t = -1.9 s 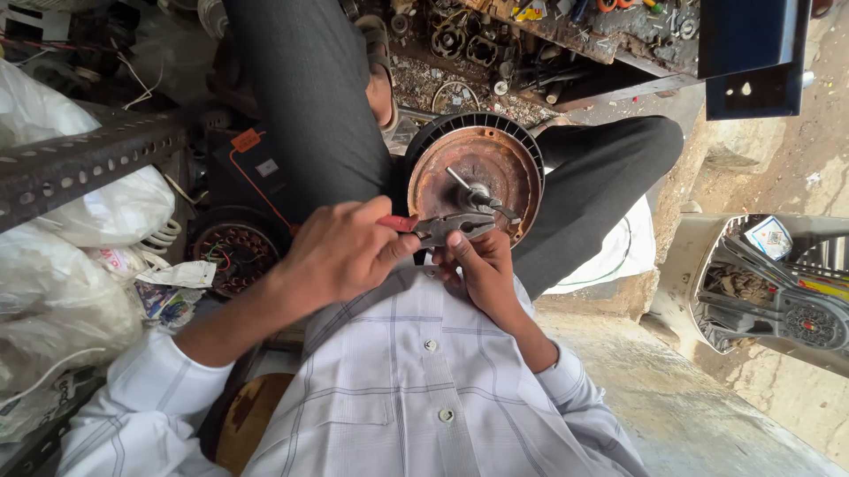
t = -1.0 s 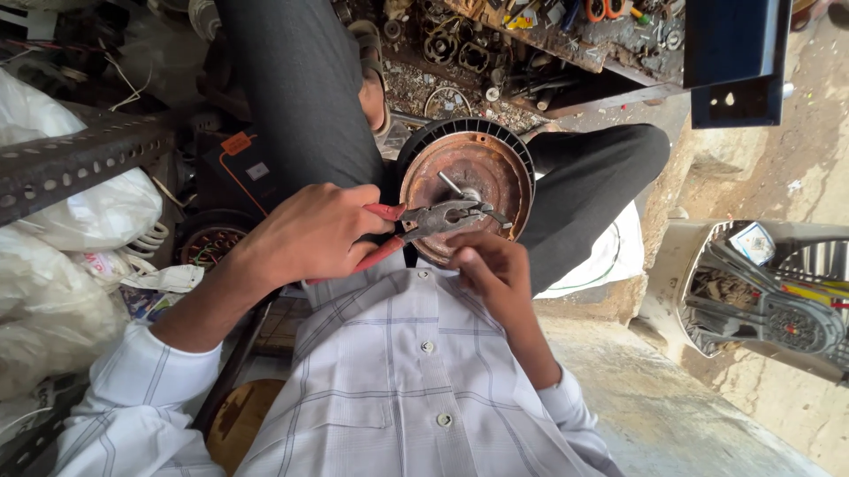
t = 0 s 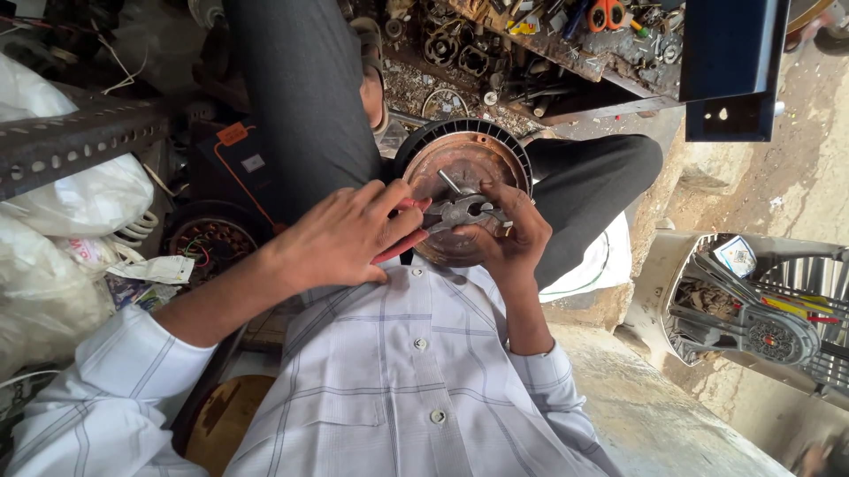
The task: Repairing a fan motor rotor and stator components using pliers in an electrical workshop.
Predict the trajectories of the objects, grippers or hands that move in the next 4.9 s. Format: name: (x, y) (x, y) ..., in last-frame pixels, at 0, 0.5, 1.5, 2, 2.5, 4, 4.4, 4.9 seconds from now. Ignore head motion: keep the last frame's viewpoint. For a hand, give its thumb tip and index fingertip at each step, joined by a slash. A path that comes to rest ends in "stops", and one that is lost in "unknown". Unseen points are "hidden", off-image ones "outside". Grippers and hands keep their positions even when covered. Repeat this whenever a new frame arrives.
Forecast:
red-handled pliers: (430, 219) (431, 216) (428, 184) (432, 187) (437, 181) (444, 175) (441, 172) (440, 183)
round rusty fan motor housing with shaft: (464, 189) (468, 189) (461, 184) (465, 174) (462, 186) (464, 182) (467, 179) (479, 171)
left hand: (384, 275)/(414, 215) (374, 250)/(381, 182) (348, 168)/(378, 142) (384, 179)/(388, 148) (385, 158)/(397, 128) (393, 142)/(421, 108) (405, 149)/(403, 127) (401, 166)/(392, 152)
right hand: (455, 233)/(487, 187) (457, 236)/(488, 190) (489, 196)/(461, 187) (491, 190)/(492, 172) (497, 209)/(477, 178) (488, 206)/(492, 180) (485, 207)/(491, 177) (483, 194)/(502, 175)

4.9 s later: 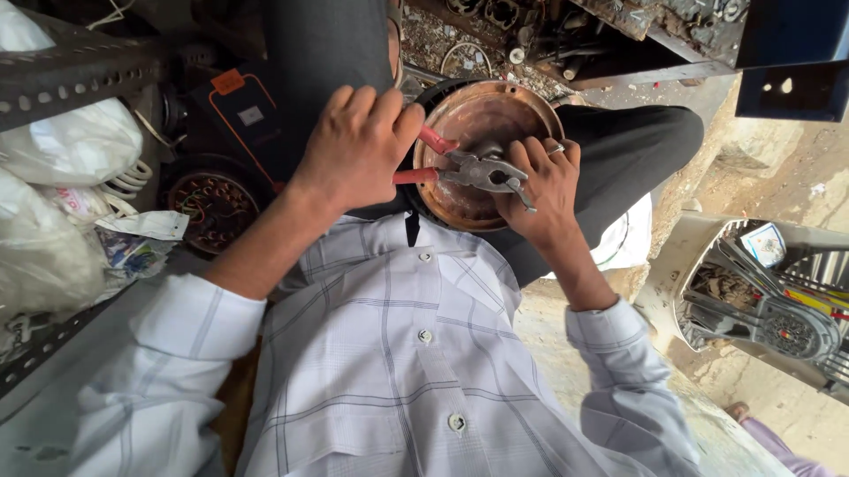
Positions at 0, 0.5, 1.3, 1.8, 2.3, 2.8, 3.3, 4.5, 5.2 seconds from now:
red-handled pliers: (444, 164) (441, 173) (435, 166) (433, 171) (434, 190) (438, 167) (437, 164) (441, 162) (429, 178)
round rusty fan motor housing with shaft: (488, 152) (476, 160) (467, 159) (471, 158) (478, 157) (471, 160) (471, 156) (472, 153) (467, 162)
left hand: (404, 143)/(395, 129) (384, 161)/(390, 138) (376, 160)/(391, 116) (393, 174)/(380, 132) (410, 202)/(379, 170) (371, 151)/(404, 112) (383, 141)/(419, 90) (407, 135)/(403, 113) (403, 198)/(384, 151)
right hand: (491, 178)/(512, 159) (478, 185)/(502, 166) (483, 194)/(491, 168) (479, 197)/(493, 173) (483, 194)/(496, 174) (473, 200)/(491, 172) (473, 206)/(490, 170) (469, 183)/(495, 179) (476, 201)/(486, 166)

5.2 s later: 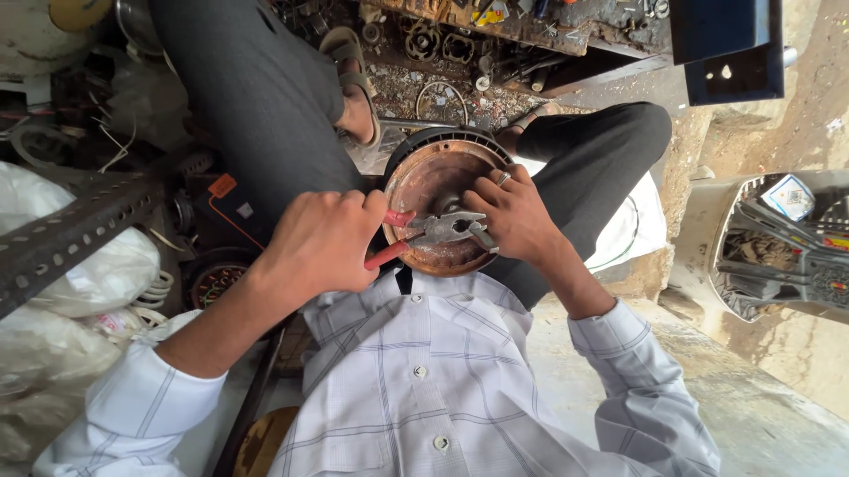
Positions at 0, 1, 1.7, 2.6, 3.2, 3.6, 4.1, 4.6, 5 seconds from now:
red-handled pliers: (414, 231) (412, 234) (411, 239) (428, 233) (440, 222) (440, 232) (455, 252) (482, 281) (493, 283)
round rusty fan motor housing with shaft: (450, 201) (448, 206) (445, 202) (455, 192) (454, 182) (454, 182) (454, 182) (465, 212) (455, 221)
left hand: (394, 254)/(368, 218) (370, 270)/(377, 221) (388, 269)/(389, 223) (394, 266)/(394, 224) (440, 279)/(417, 217) (456, 295)/(416, 226) (456, 280)/(430, 251) (438, 166)/(432, 153) (419, 193)/(414, 164)
right hand: (469, 232)/(469, 200) (469, 232)/(469, 202) (461, 239)/(470, 195) (494, 187)/(506, 170) (480, 270)/(448, 234) (443, 245)/(420, 234) (459, 260)/(428, 246) (523, 337)/(453, 298) (534, 334)/(486, 329)

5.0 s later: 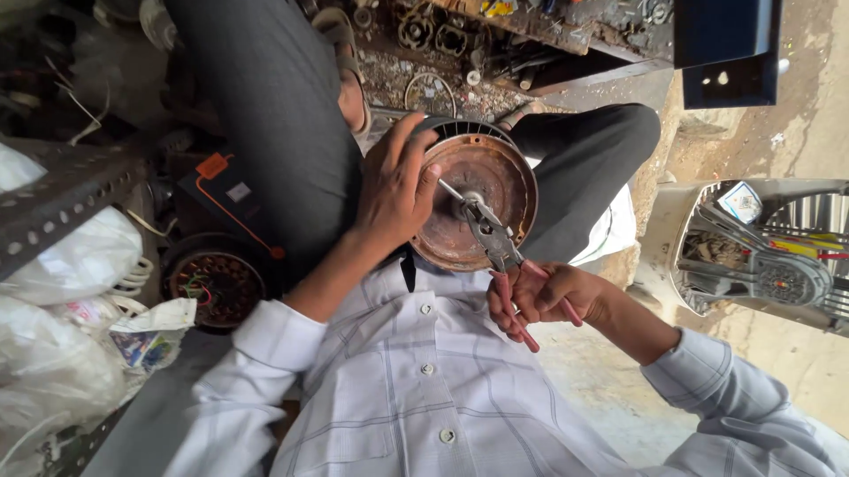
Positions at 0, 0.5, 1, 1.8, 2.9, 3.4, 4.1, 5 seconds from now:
red-handled pliers: (505, 260) (498, 267) (500, 270) (501, 271) (518, 242) (524, 243) (525, 235) (523, 215)
round rusty fan motor housing with shaft: (468, 196) (460, 199) (452, 196) (440, 207) (449, 203) (462, 215) (460, 208) (453, 211)
left hand: (433, 166)/(428, 136) (431, 200)/(529, 177) (432, 211)/(519, 171) (422, 236)/(513, 194) (497, 262)/(503, 227) (428, 236)/(465, 145) (432, 223)/(431, 140) (424, 234)/(439, 142)
right hand: (548, 308)/(498, 305) (541, 315)/(505, 310) (548, 314)/(513, 308) (553, 296)/(527, 307) (655, 277)/(621, 207) (634, 262)/(636, 216) (604, 259)/(629, 227) (611, 204)/(623, 163)

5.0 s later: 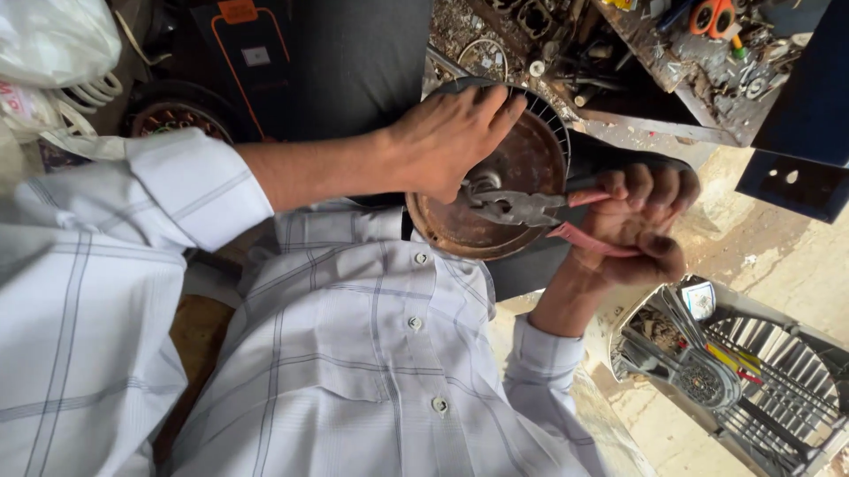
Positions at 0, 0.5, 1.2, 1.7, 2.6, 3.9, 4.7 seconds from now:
red-handled pliers: (554, 212) (558, 197) (539, 229) (518, 215) (538, 210) (540, 214) (548, 224)
left hand: (442, 183)/(514, 92) (438, 186)/(514, 106) (459, 141)/(453, 110) (571, 245)/(606, 214) (458, 91)/(446, 36) (444, 173)/(542, 120) (441, 193)/(536, 135)
right hand: (650, 242)/(685, 207) (648, 191)/(667, 154) (612, 259)/(642, 234) (618, 255)/(639, 227) (612, 253)/(645, 230) (611, 243)/(647, 214) (626, 222)/(654, 188)

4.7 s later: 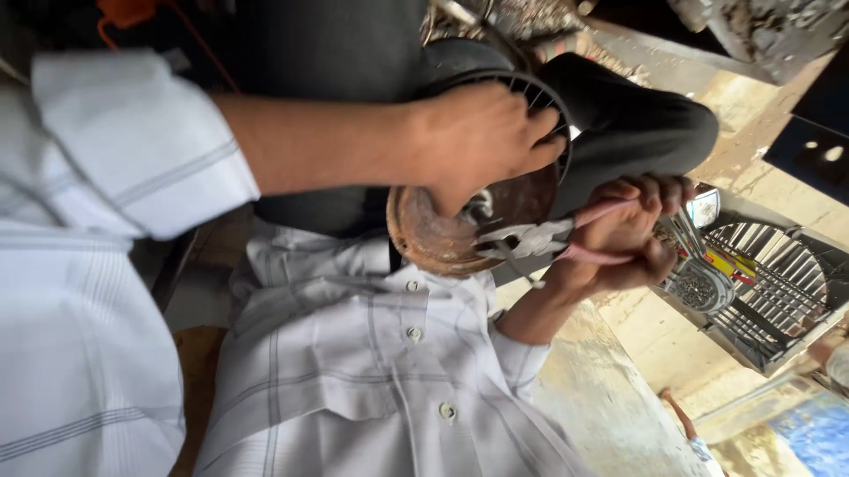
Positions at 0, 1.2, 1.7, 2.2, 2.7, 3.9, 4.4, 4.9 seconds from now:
red-handled pliers: (562, 237) (567, 220) (581, 205) (587, 169) (574, 234) outside hidden hidden
round rusty fan motor housing with shaft: (478, 172) (486, 155) (490, 168) (497, 164) (493, 164) (476, 165) (480, 202) (500, 186)
left hand: (444, 209)/(553, 137) (461, 155)/(542, 87) (468, 160)/(539, 94) (466, 163)/(540, 94) (455, 184)/(547, 110) (465, 203)/(502, 162) (478, 216)/(568, 155) (553, 307)/(584, 242)
right hand: (650, 244)/(686, 205) (649, 253)/(691, 221) (682, 204)/(723, 152) (695, 139)/(709, 66) (654, 283)/(706, 235) outside unknown

